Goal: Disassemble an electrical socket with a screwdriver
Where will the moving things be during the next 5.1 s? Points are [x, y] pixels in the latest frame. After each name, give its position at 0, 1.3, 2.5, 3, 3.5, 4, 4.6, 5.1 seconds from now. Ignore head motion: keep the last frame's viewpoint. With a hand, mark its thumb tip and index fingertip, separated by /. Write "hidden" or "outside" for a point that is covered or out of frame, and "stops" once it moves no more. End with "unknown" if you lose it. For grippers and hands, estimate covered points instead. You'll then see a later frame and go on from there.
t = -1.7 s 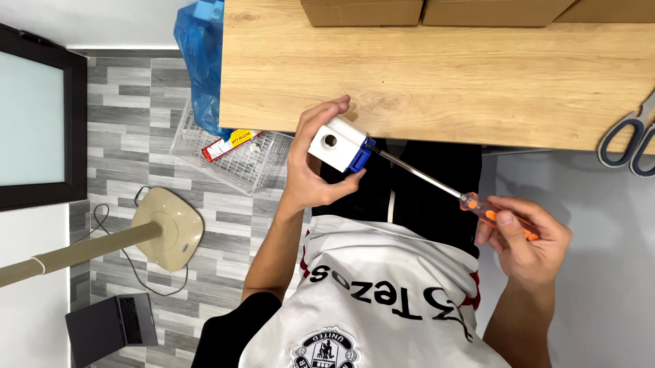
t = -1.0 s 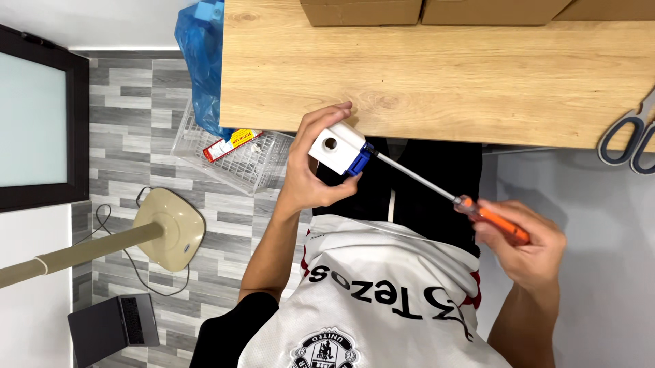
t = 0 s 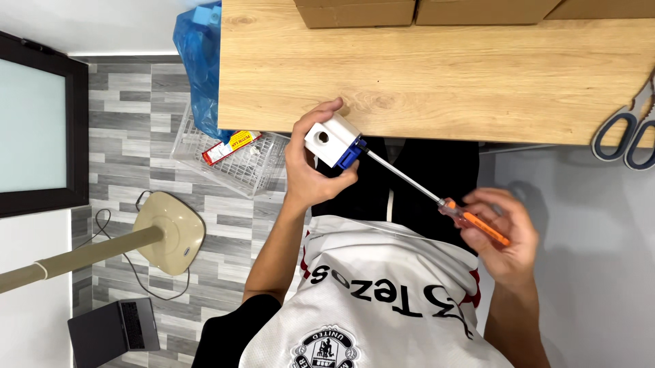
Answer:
white and blue electrical socket: [335, 142] [342, 136] [344, 135] [344, 136] [344, 137] [344, 136] [332, 102] [333, 98]
orange-handled screwdriver: [438, 199] [446, 193] [455, 185] [458, 185] [455, 185] [466, 186] [469, 182] [464, 186]
small silver screw: hidden [368, 142] [371, 140] [372, 141] [373, 140] [375, 137] [381, 131] hidden
left hand: [355, 160]/[331, 113] [366, 147]/[339, 111] [367, 148]/[341, 110] [367, 149]/[343, 111] [368, 149]/[343, 109] [367, 148]/[342, 107] [360, 121]/[314, 70] [382, 141]/[383, 133]
right hand: [472, 229]/[480, 200] [476, 226]/[482, 208] [492, 216]/[500, 194] [490, 216]/[502, 201] [486, 220]/[498, 189] [504, 210]/[511, 201] [513, 209]/[516, 200] [509, 211]/[509, 202]

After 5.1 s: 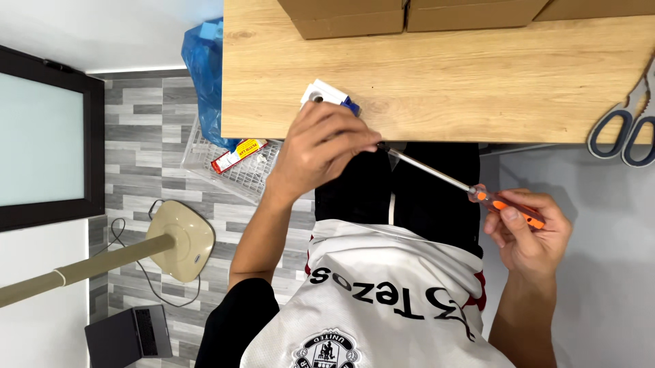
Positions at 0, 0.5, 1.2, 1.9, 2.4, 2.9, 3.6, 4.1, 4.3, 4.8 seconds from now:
white and blue electrical socket: [330, 102] [330, 102] [335, 107] [340, 110] stops
orange-handled screwdriver: [463, 186] [466, 185] [445, 182] [438, 174] [442, 170] [440, 170] [445, 169] [444, 169] [446, 166] [442, 170]
right hand: [508, 210]/[508, 200] [513, 212]/[512, 200] [485, 203]/[486, 192] [478, 195]/[479, 185] [482, 188]/[481, 173] [466, 192]/[480, 178] [473, 195]/[487, 183] [487, 181]/[481, 174] [477, 188]/[489, 176] [482, 185]/[480, 176]

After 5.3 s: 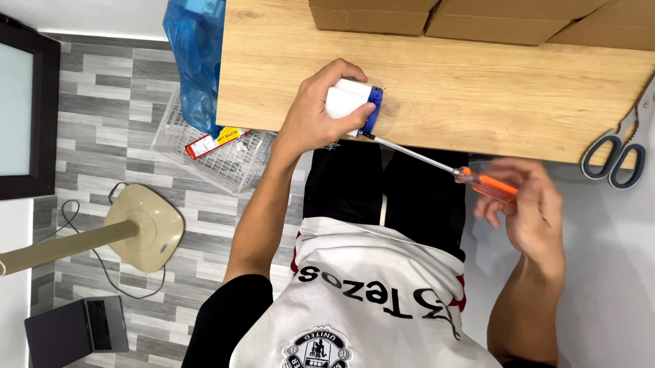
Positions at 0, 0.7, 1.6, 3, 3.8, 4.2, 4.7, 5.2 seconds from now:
white and blue electrical socket: [353, 107] [354, 107] [354, 108] [351, 103] [349, 101] [348, 97] [345, 95] [344, 90]
orange-handled screwdriver: [448, 169] [458, 168] [454, 182] [455, 162] [450, 161] [449, 163] [447, 160] [454, 151]
small silver screw: [361, 132] [361, 132] [361, 132] [362, 126] [361, 126] [360, 121] [359, 117] [366, 110]
left hand: [371, 107]/[362, 86] [371, 105]/[363, 86] [371, 106]/[364, 86] [372, 97]/[363, 78] [368, 94]/[362, 79] [367, 88]/[361, 74] [365, 84]/[362, 75] [357, 73]/[362, 67]
right hand: [519, 181]/[498, 171] [509, 184]/[508, 180] [481, 212]/[494, 208] [517, 172]/[504, 166] [506, 172]/[493, 161] [494, 178]/[488, 159] [481, 174]/[481, 164] [491, 167]/[494, 158]

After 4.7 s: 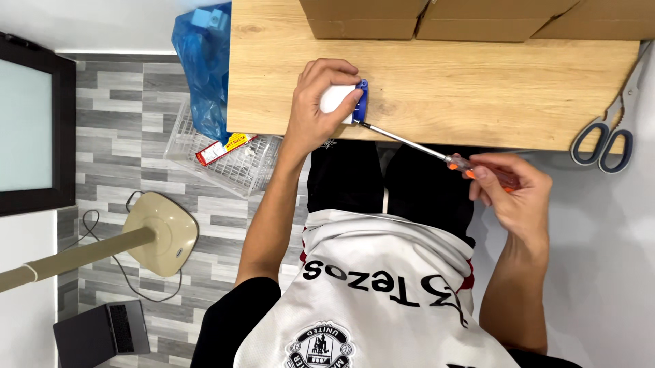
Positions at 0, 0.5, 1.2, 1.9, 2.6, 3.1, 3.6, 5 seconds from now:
white and blue electrical socket: [344, 102] [343, 98] [345, 92] [345, 92] [350, 90] [351, 69] [351, 76] [347, 85]
orange-handled screwdriver: [442, 156] [448, 148] [458, 135] [471, 127] [474, 145] [473, 141] [469, 130] [456, 125]
small silver screw: [357, 122] [362, 118] [372, 88] hidden hidden hidden hidden hidden
left hand: [361, 92]/[358, 83] [353, 82]/[357, 76] [377, 96]/[368, 85] outside [358, 100]/[349, 65] [348, 74]/[342, 42] [365, 94]/[351, 55] [355, 88]/[352, 63]
right hand: [474, 168]/[474, 158] [484, 161]/[486, 152] [502, 146]/[503, 136] [514, 138]/[514, 129] [514, 158]/[525, 145] [520, 149]/[528, 140] [514, 135]/[520, 129] [513, 121]/[503, 115]

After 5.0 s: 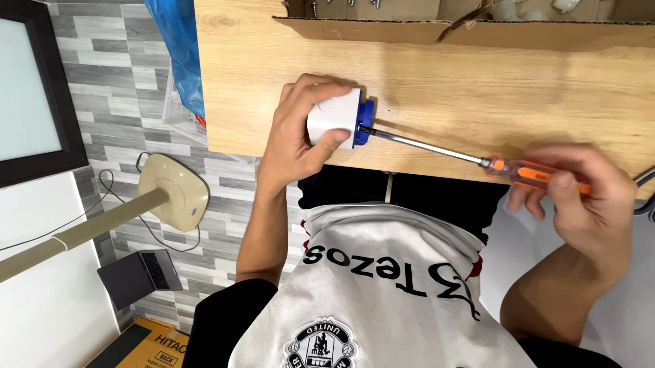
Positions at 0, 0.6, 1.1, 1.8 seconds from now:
orange-handled screwdriver: [478, 160] [484, 155] [490, 159] [492, 157]
right hand: [553, 176]/[542, 155] [530, 180]/[557, 155] [533, 185]/[556, 171] [533, 181]/[558, 171]

